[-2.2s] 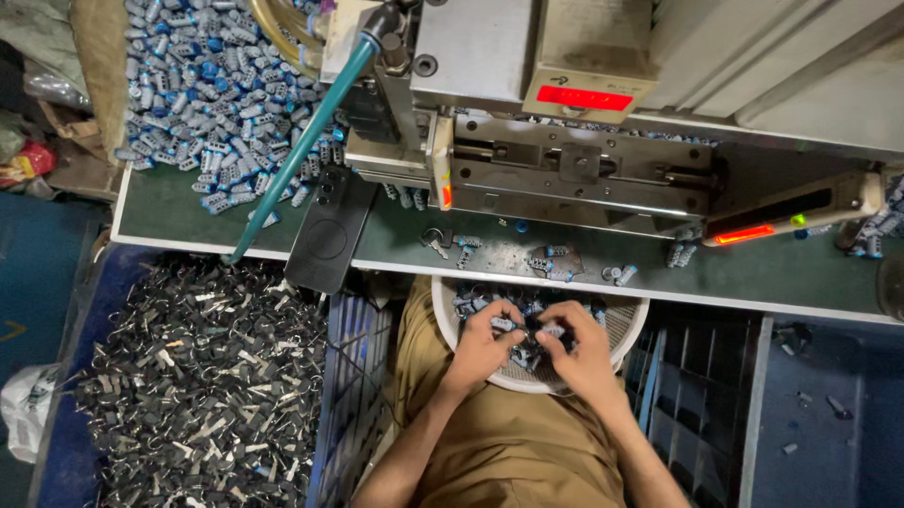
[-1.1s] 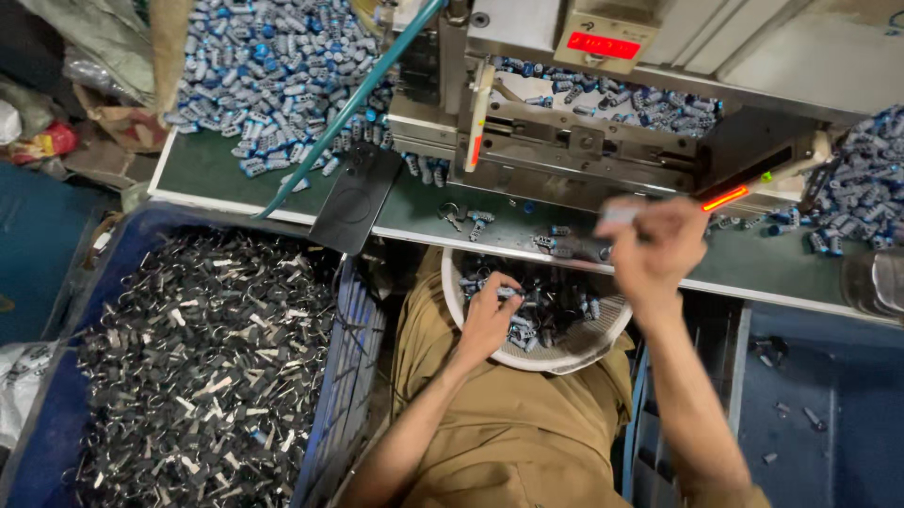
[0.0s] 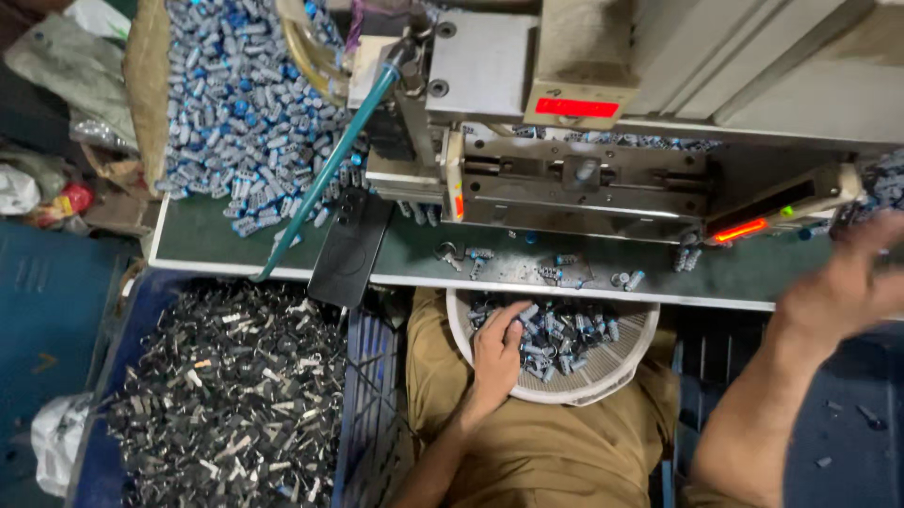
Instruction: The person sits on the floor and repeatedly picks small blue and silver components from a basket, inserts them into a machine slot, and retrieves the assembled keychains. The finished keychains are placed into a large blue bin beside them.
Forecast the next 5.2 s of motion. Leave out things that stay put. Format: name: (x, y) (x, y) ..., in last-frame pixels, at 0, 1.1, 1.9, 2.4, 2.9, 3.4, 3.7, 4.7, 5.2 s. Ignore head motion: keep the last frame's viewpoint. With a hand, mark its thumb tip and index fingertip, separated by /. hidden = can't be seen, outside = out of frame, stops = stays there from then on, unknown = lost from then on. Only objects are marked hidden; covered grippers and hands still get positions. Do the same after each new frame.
small blue and silver lock body: hidden (540, 345) (579, 174) (595, 174) (585, 174) (586, 176) (613, 242) (584, 179) (584, 174)
bunch of black-headed keys: hidden (512, 352) (508, 350) (509, 348) (507, 347) (509, 348) (506, 351) (499, 356) (244, 447)
left hand: (518, 322)/(524, 304) (528, 348)/(527, 339) (526, 342)/(517, 339) (526, 336)/(518, 335) (525, 337)/(517, 336) (525, 339)/(517, 339) (523, 340)/(516, 339) (511, 363)/(508, 360) (209, 457)/(234, 417)
right hand: (839, 220)/(873, 205) (551, 349)/(557, 334) (611, 197)/(600, 172) (615, 174)/(617, 168) (606, 195)/(599, 174) (606, 186)/(594, 176) (632, 249)/(628, 245) (611, 194)/(609, 179) (625, 210)/(619, 187)

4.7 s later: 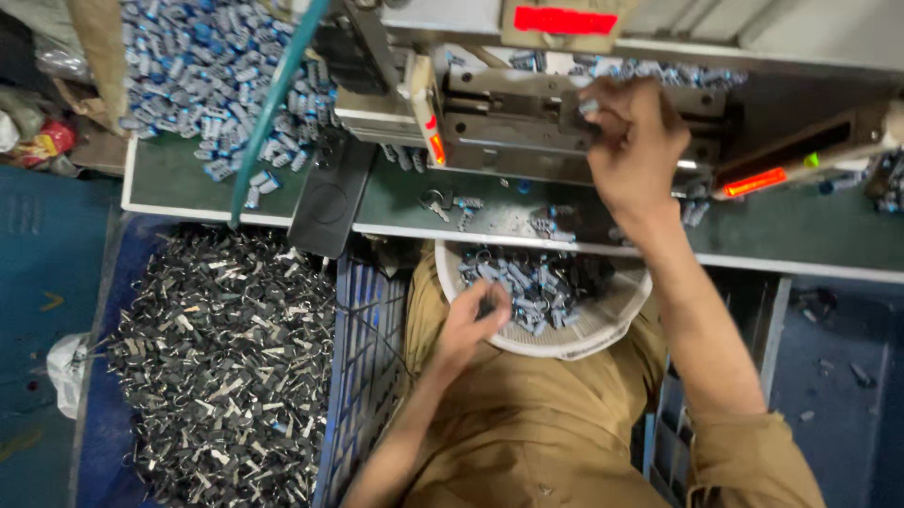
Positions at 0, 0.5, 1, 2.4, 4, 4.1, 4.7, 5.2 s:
small blue and silver lock body: hidden hidden hidden (545, 289) (593, 98) stops
bunch of black-headed keys: (487, 303) (237, 384) hidden hidden hidden hidden hidden hidden
left hand: (499, 311)/(498, 309) (203, 393)/(225, 356) (365, 329)/(381, 303) (541, 295)/(536, 285) (548, 281)/(546, 274) (561, 270)/(560, 260) (554, 260)/(562, 245) (539, 297)/(548, 286)
right hand: (618, 123)/(615, 103) (630, 140)/(624, 110) unknown

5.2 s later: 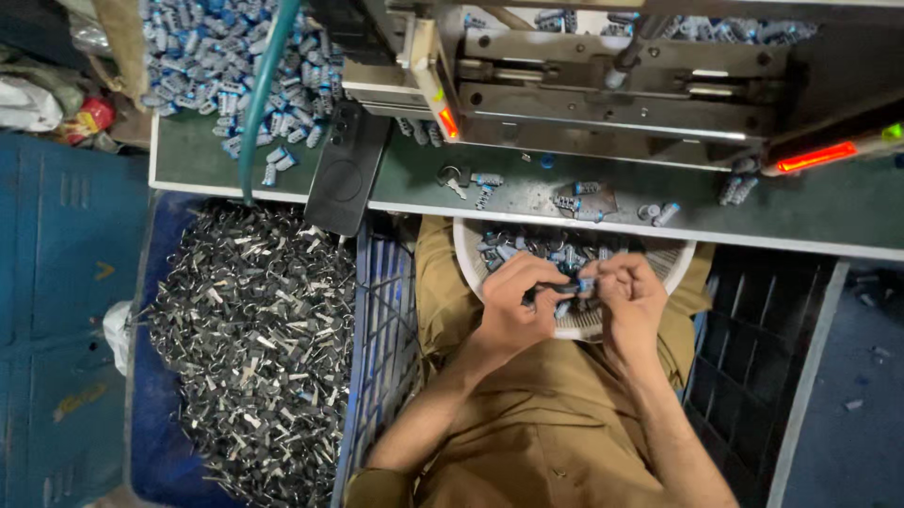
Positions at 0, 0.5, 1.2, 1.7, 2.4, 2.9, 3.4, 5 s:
small blue and silver lock body: (585, 285) (574, 280) (635, 67) (610, 77) (610, 77) (610, 77) hidden hidden
small blue and silver lock body: hidden hidden hidden hidden hidden (541, 280) (557, 273) (617, 90)
bunch of black-headed keys: (542, 291) (542, 285) (394, 313) hidden hidden hidden hidden hidden
left hand: (553, 284)/(562, 274) (532, 310)/(539, 289) (397, 313)/(404, 294) (551, 296)/(557, 269) (545, 285)/(555, 277) (534, 284)/(531, 275) (551, 281)/(549, 272) (511, 284)/(505, 270)
right hand: (599, 270)/(599, 263) (578, 285)/(603, 267) (644, 78)/(655, 69) (706, 154)/(702, 138) (890, 213)/(890, 199) (550, 294)/(564, 259) (574, 292)/(563, 277) (850, 218)/(881, 186)

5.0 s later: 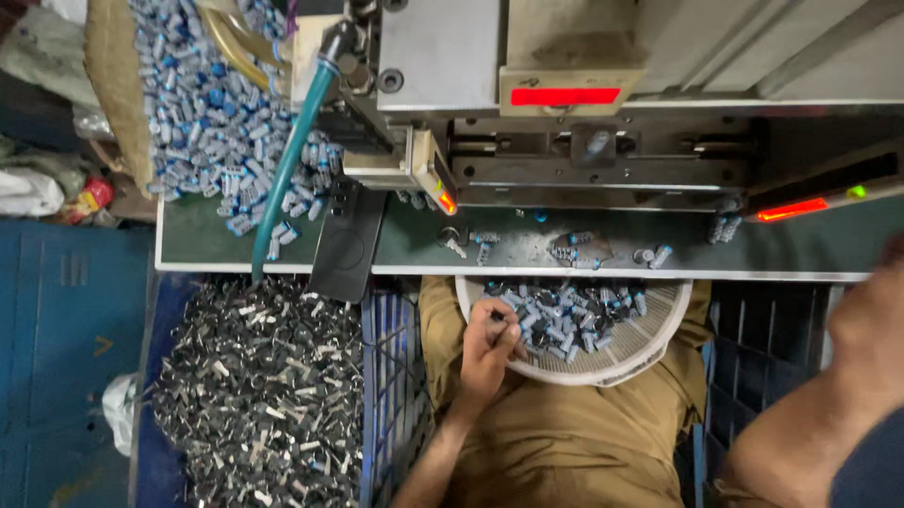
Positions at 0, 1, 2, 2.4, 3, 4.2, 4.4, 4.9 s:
small blue and silver lock body: hidden (561, 319) (591, 144) (591, 144) (591, 144) hidden hidden hidden
bunch of black-headed keys: (496, 325) (521, 338) hidden hidden hidden (521, 332) (492, 342) hidden
left hand: (517, 326)/(509, 313) (546, 336)/(543, 326) (520, 402)/(562, 387) (554, 349)/(554, 335) (554, 314)/(549, 306) (540, 328)/(539, 322) (519, 331)/(524, 335) (432, 340)/(432, 340)
right hand: (826, 248)/(848, 219) (564, 323)/(573, 309) (649, 197)/(624, 172) (881, 241)/(884, 207) (625, 319)/(624, 325) (621, 156)/(627, 138) (611, 150)/(606, 146) (894, 226)/outside

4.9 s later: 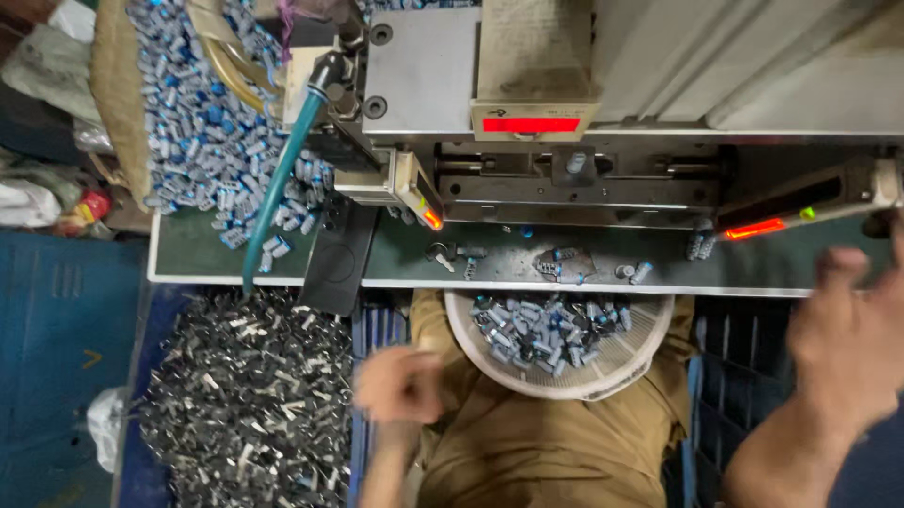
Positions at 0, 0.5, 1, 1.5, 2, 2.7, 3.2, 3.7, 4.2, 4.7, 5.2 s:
small blue and silver lock body: hidden hidden hidden (548, 328) (598, 311) (577, 146) (578, 161) (578, 161) (578, 161) hidden hidden
small blue and silver lock body: hidden hidden hidden hidden hidden hidden hidden hidden (528, 339) (548, 336) (633, 255)
bunch of black-headed keys: hidden hidden hidden hidden (497, 331) (504, 328) (501, 324) (491, 332) (498, 344) (521, 349) hidden
left hand: (413, 351)/(413, 352) (464, 367)/(456, 368) (537, 304)/(541, 292) (543, 342)/(543, 319) (518, 324)/(516, 315) (527, 331)/(521, 327) (526, 329)/(519, 322) (516, 327)/(511, 326) (520, 338)/(520, 331) (507, 366)/(513, 350) (405, 374)/(449, 373)
right hand: (849, 242)/(892, 208) (696, 300)/(715, 270) (570, 334)/(576, 328) (569, 330)/(563, 316) (601, 309)/(610, 307) (603, 189)/(584, 157) (853, 226)/(876, 181) (730, 304)/(720, 296) (536, 346)/(536, 335) (549, 340)/(566, 329) (627, 263)/(653, 241)

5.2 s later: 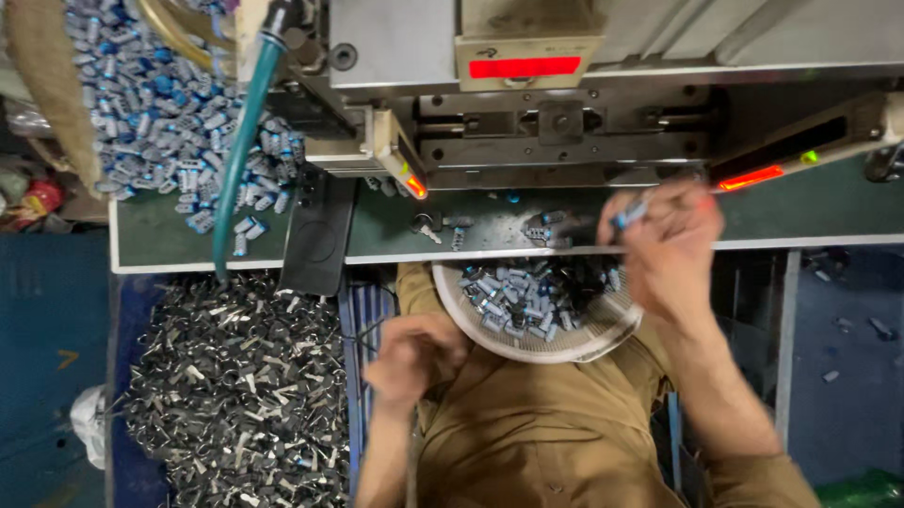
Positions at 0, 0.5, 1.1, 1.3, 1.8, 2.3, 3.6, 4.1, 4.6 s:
small blue and silver lock body: (630, 214) (567, 121) (565, 126) (565, 126) (565, 126) hidden hidden hidden hidden
small blue and silver lock body: hidden hidden hidden hidden (552, 320) (561, 306) (563, 124) stops
bunch of black-headed keys: hidden hidden hidden hidden (511, 324) (512, 320) (493, 261) (501, 263) (479, 312)
left hand: (401, 349)/(446, 346) (516, 332)/(514, 327) (549, 279)/(553, 254) (549, 282)/(549, 269) (536, 317)/(530, 310) (540, 312)/(536, 305) (530, 248)/(506, 262) (532, 252)/(511, 265) (517, 288)/(511, 306)
right hand: (623, 223)/(650, 199) (591, 130)/(581, 124) (883, 194)/(893, 156) (827, 176)/(848, 149) (541, 332)/(549, 293) (555, 314)/(562, 295) (673, 205)/(685, 164) (836, 152)/(849, 138) (555, 324)/(550, 303)

